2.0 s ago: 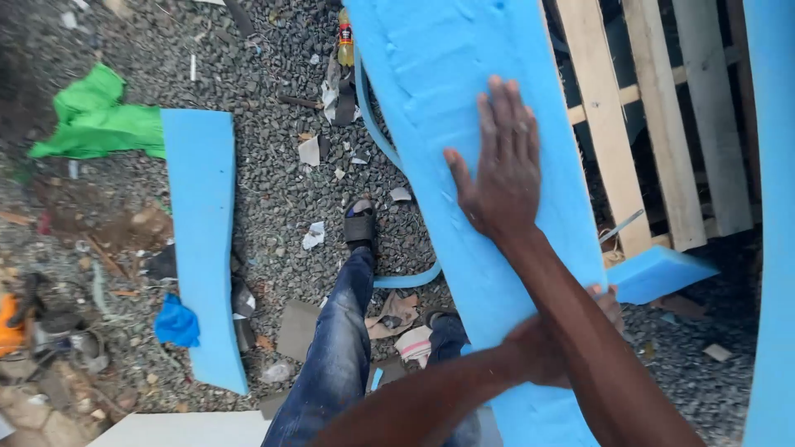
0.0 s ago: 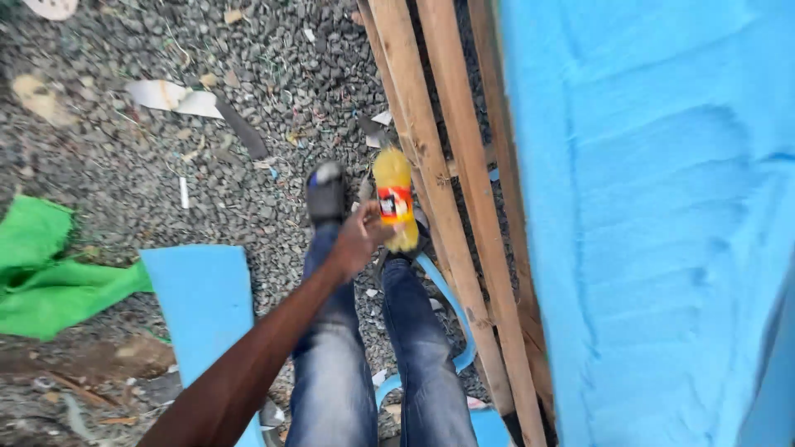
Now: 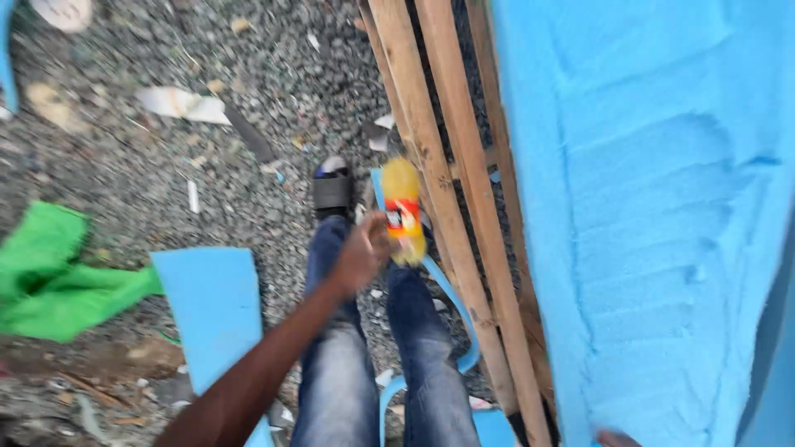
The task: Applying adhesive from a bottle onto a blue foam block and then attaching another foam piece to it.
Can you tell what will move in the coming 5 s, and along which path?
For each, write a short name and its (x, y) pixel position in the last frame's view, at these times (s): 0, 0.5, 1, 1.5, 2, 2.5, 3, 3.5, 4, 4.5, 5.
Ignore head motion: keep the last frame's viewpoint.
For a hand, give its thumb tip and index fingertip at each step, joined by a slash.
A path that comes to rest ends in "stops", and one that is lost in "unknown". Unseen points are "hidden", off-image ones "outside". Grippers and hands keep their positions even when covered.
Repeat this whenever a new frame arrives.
plastic bottle of yellow adhesive with red label: (402, 212) (665, 421) hidden outside outside (631, 45) (615, 65) outside outside outside (667, 187)
left hand: (407, 244)/(396, 222) (471, 356)/(484, 334) outside outside outside outside outside outside outside outside outside
right hand: (569, 436)/(579, 400) (502, 420)/(562, 372) outside outside outside (581, 50)/(590, 70) (567, 63)/(577, 83) (709, 171)/(700, 184) (733, 161)/(724, 149) (666, 198)/(670, 216) (597, 185)/(597, 204)

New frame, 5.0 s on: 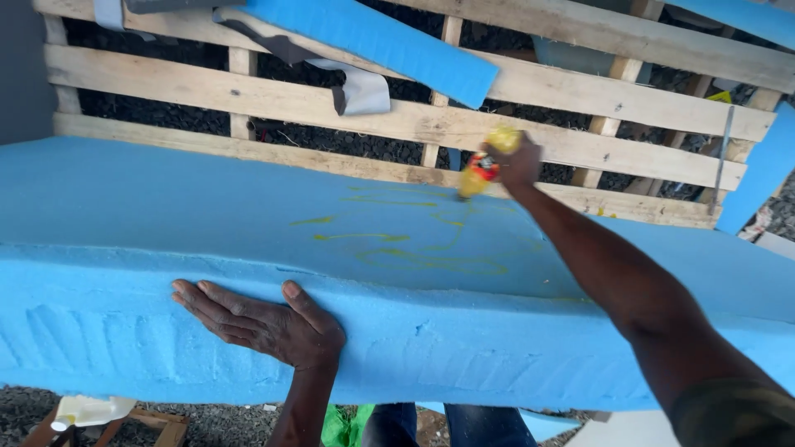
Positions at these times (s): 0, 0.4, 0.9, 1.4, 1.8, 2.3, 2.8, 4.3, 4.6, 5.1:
plastic bottle of yellow adhesive with red label: (488, 161) (606, 192) (359, 134) (239, 144) outside outside outside (182, 112) (249, 141) outside
left hand: (285, 284)/(202, 285) (274, 290)/(182, 293) (266, 292)/(186, 289) (22, 325)/outside outside outside outside outside outside outside
right hand: (483, 141)/(504, 140) (593, 174)/(632, 166) (340, 130)/(383, 96) (218, 144)/(235, 91) outside outside outside (152, 94)/(182, 75) (262, 131)/(235, 118) outside

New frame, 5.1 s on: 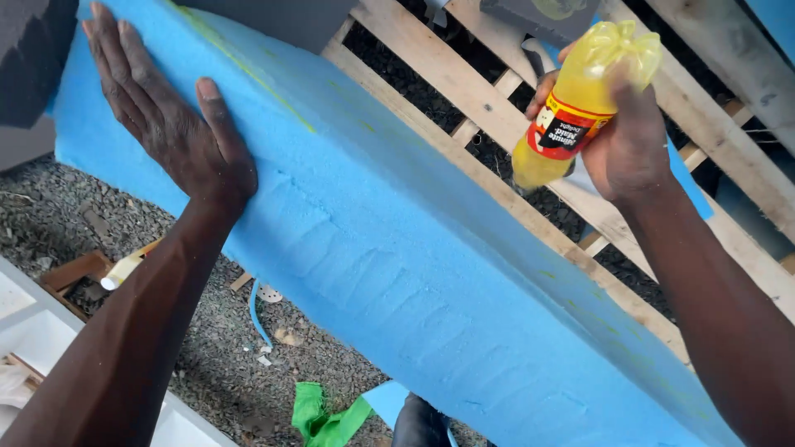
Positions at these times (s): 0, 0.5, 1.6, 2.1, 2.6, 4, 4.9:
plastic bottle of yellow adhesive with red label: (581, 106) (403, 40) (508, 147) (587, 203) (524, 175) (484, 126) (605, 211)
right hand: (620, 76)/(563, 64) outside (565, 96)/(524, 121) (568, 192)/(576, 174) (523, 168)/(526, 168) (486, 111)/(491, 111) (612, 209)/(618, 206)

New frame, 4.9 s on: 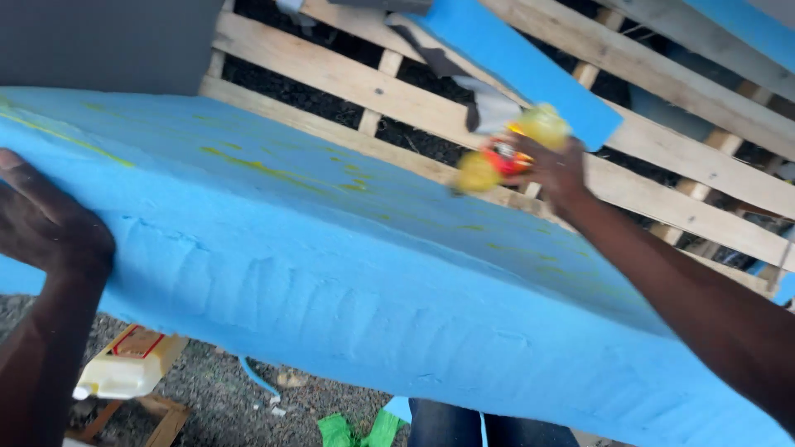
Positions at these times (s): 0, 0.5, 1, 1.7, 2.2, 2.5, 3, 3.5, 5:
plastic bottle of yellow adhesive with red label: (509, 151) (516, 204) (571, 291) outside outside (725, 263) outside outside outside
right hand: (512, 147)/(520, 143) (506, 216)/(533, 172) (542, 327)/(572, 255) outside outside (732, 264)/(725, 231) outside outside outside

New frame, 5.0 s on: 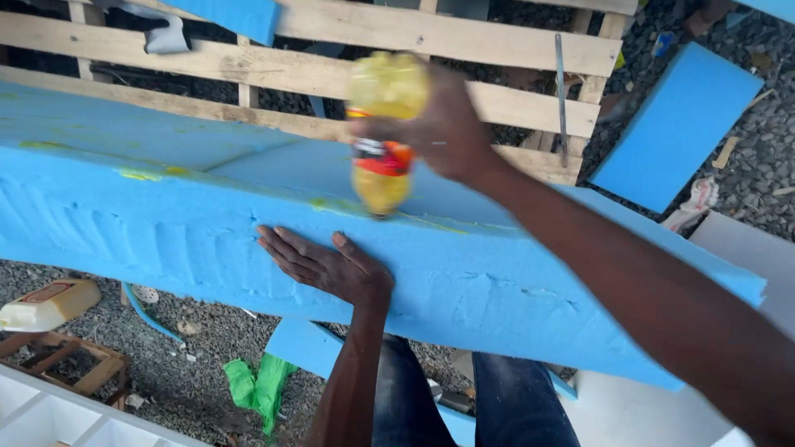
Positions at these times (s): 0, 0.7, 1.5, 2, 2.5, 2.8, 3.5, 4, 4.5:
plastic bottle of yellow adhesive with red label: (385, 134) (602, 159) (715, 181) (784, 195) (735, 121) (715, 145) (648, 150) (634, 161) (641, 157)
left hand: (335, 239)/(275, 233) (336, 236)/(273, 233) (313, 216)/(277, 213) unknown
right hand: (361, 135)/(384, 99) (564, 153)/(589, 110) unknown

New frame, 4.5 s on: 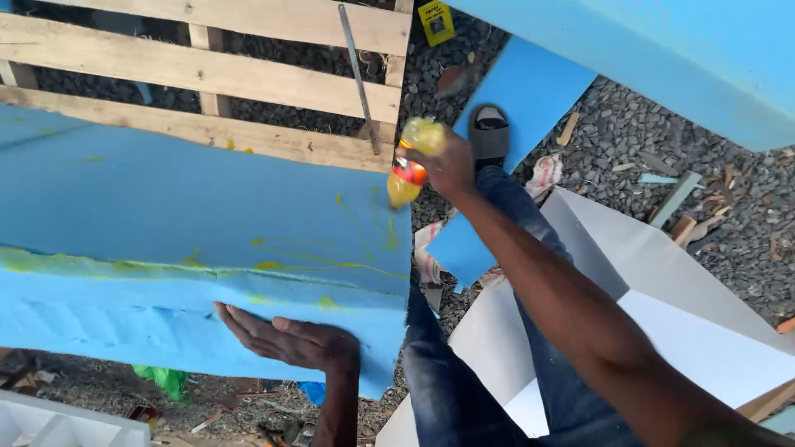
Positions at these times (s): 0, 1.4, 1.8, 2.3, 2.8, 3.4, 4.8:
plastic bottle of yellow adhesive with red label: (412, 163) (346, 143) (248, 115) (195, 150) (35, 124) (222, 125) (170, 126)
left hand: (273, 321)/(226, 305) (269, 325)/(228, 308) (277, 323)/(240, 304) (83, 328)/(41, 317) outside outside outside
right hand: (403, 151)/(419, 143) (317, 129)/(337, 108) (229, 132)/(246, 81) (165, 147)/(182, 137) (10, 121)/(29, 97) (192, 117)/(211, 94) (152, 149)/(165, 108)

